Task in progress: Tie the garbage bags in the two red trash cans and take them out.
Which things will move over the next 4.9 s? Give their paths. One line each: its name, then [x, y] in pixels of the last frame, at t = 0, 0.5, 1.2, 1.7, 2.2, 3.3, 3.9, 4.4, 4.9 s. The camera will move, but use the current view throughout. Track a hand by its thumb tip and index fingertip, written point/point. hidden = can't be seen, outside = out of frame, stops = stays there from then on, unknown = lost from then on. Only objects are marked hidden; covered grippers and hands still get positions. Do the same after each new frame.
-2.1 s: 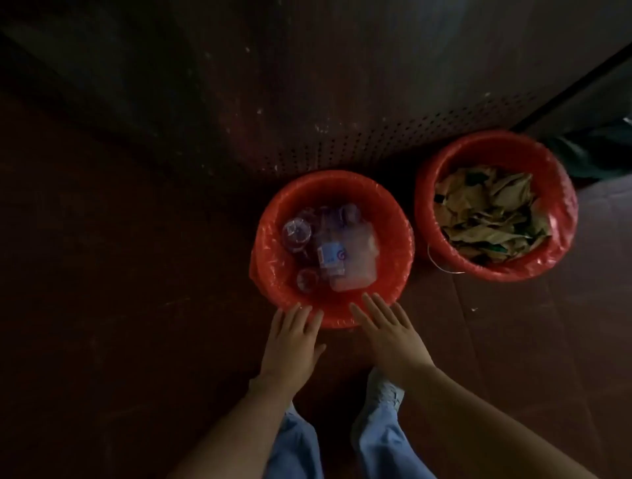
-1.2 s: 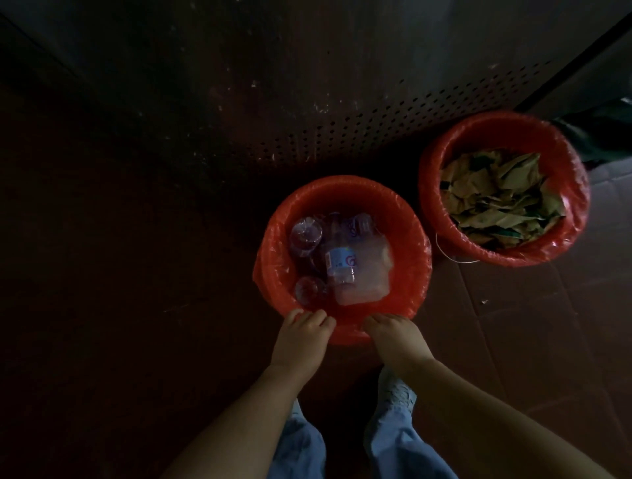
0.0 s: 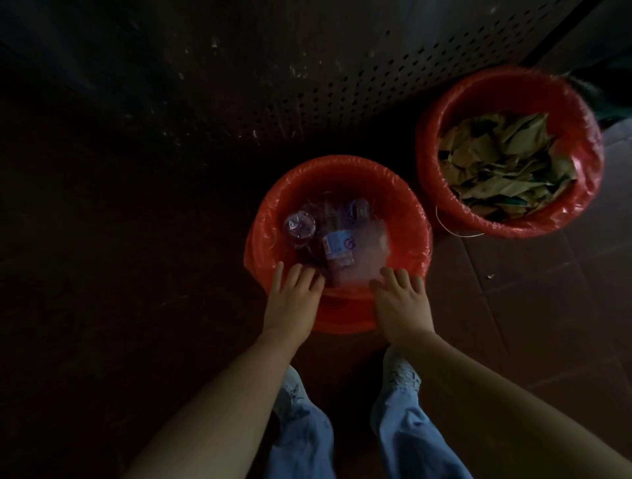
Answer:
red garbage bag with plastic bottles: [339, 233] [342, 230] [338, 239] [334, 234] [312, 241] [318, 247] [330, 246] [333, 252] [352, 248]
left hand: [305, 296]/[314, 279] [308, 286]/[315, 274] [336, 290]/[343, 263] [328, 285]/[331, 257] [281, 293]/[280, 261] [250, 239]/[256, 232] [314, 260]/[317, 262] [313, 272]/[332, 265] [367, 260]/[374, 263]
right hand: [383, 308]/[379, 294] [364, 298]/[356, 288] [433, 259]/[428, 258] [384, 243]/[380, 240] [348, 290]/[337, 285] [360, 232]/[356, 234] [362, 241]/[363, 251] [385, 264]/[355, 248] [418, 268]/[367, 191]

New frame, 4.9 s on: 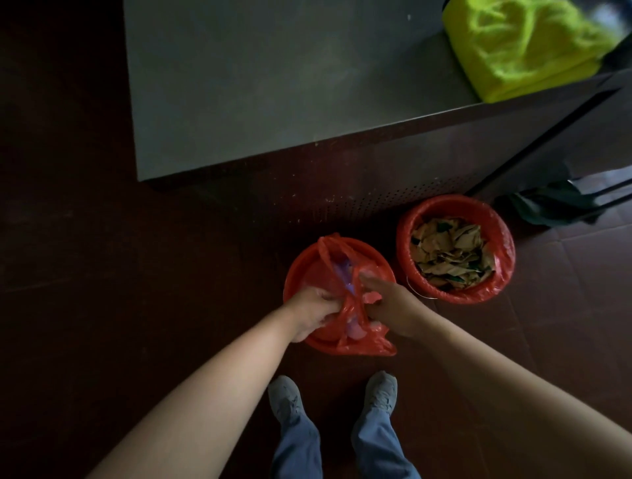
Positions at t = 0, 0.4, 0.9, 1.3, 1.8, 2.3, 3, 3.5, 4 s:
left hand: [351, 304]/[353, 305] [369, 305]/[366, 309] [359, 307]/[351, 309] [341, 294]/[334, 294] [291, 269]/[292, 277] [311, 275]/[314, 280] [335, 298]/[346, 283] [348, 297]/[343, 300] [328, 295]/[320, 302]
right hand: [371, 309]/[354, 276] [369, 317]/[349, 284] [364, 308]/[352, 302] [366, 299]/[369, 297] [410, 286]/[415, 295] [422, 283]/[414, 289] [362, 299]/[345, 286] [345, 306]/[333, 297] [352, 300]/[356, 305]

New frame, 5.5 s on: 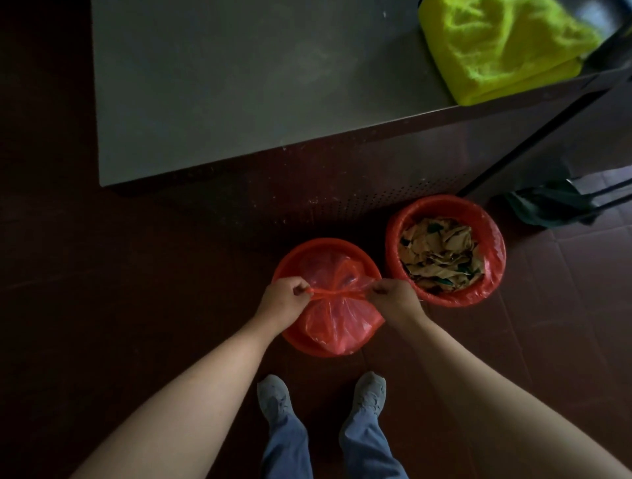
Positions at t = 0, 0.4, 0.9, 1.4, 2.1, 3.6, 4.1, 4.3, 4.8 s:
red garbage bag with cardboard scraps: [445, 251] [445, 251] [445, 251] [445, 251] [445, 251] [469, 284] stops
left hand: [311, 291]/[311, 296] [309, 292]/[312, 292] [312, 285]/[302, 270] [365, 269]/[358, 246] [457, 301]/[449, 283] [462, 328]/[461, 326] [471, 330]/[470, 325] [471, 349]/[471, 338] [474, 347]/[468, 337]
right hand: [367, 294]/[362, 293] [352, 296]/[348, 296] [348, 292]/[349, 282] [417, 275]/[415, 278] [491, 306]/[474, 295] [486, 319]/[481, 310] [495, 336]/[491, 328] [498, 344]/[489, 337] [491, 338]/[487, 333]

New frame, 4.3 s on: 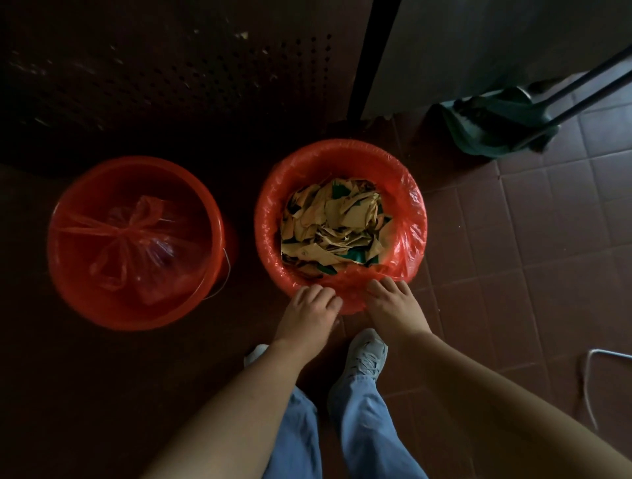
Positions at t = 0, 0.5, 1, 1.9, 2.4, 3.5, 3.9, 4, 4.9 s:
left hand: [333, 317]/[336, 302] [337, 315]/[334, 300] [324, 292]/[336, 287] [306, 266]/[315, 250] [296, 251]/[302, 247] [252, 215]/[254, 212] [268, 209]/[275, 200] [279, 215]/[286, 204] [274, 199]/[281, 200]
right hand: [372, 309]/[363, 300] [365, 302]/[361, 294] [360, 303]/[354, 275] [389, 294]/[389, 276] [396, 226]/[387, 212] [389, 171]/[391, 177] [350, 178]/[334, 178] [344, 201]/[329, 207] [420, 250]/[418, 250]

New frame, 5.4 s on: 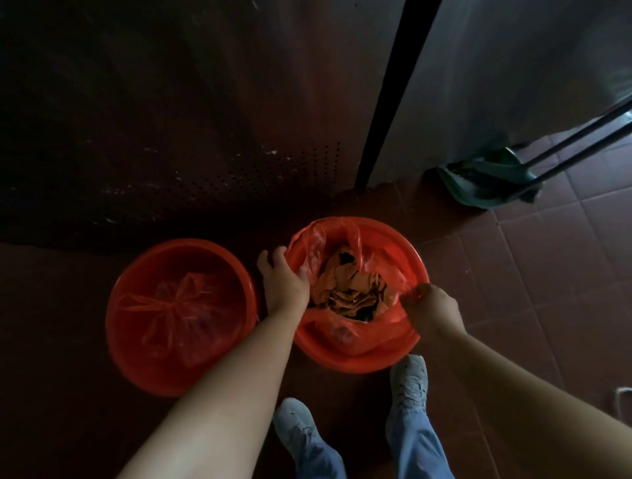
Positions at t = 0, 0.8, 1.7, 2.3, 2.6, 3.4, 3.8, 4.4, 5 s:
red garbage bag with cardboard scraps: [354, 288] [375, 305] [363, 307] [350, 297] [357, 286] [357, 285] [354, 282] [364, 284] [357, 281]
left hand: [302, 267]/[285, 249] [341, 285]/[357, 285] [326, 297]/[316, 298] [268, 299]/[263, 309] [270, 286]/[271, 293] [342, 283]/[342, 288] [299, 274]/[292, 287] [301, 275]/[300, 279] [334, 285]/[333, 289]
right hand: [406, 293]/[408, 302] [400, 288]/[378, 283] [353, 289]/[354, 288] [406, 289]/[404, 297] [404, 274]/[404, 276] [342, 300]/[321, 271] [362, 272]/[366, 280] [428, 272]/[420, 282] [357, 279]/[355, 281]

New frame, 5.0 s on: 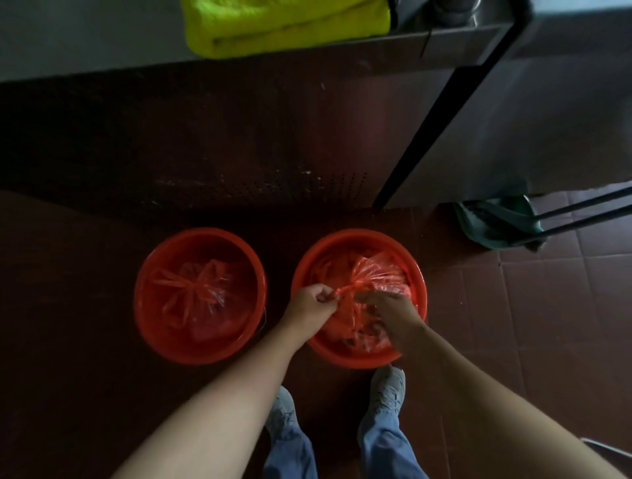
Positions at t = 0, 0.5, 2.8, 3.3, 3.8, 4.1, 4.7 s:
red garbage bag with plastic bottles: [203, 297] [203, 297] [194, 300] [224, 297] [232, 296] [229, 290] [228, 289]
red garbage bag with cardboard scraps: [359, 299] [351, 305] outside [212, 409] [235, 394] [244, 394] [245, 411]
left hand: [339, 299]/[338, 302] [330, 315]/[337, 301] [25, 316]/[51, 309] [144, 277]/[147, 262] [196, 283]/[204, 266] [212, 305]/[228, 287] [218, 302]/[232, 282]
right hand: [359, 298]/[357, 299] [357, 279]/[355, 289] outside [240, 437]/[228, 441] [250, 427]/[241, 427] [250, 428]/[240, 426] [256, 436]/[243, 437]

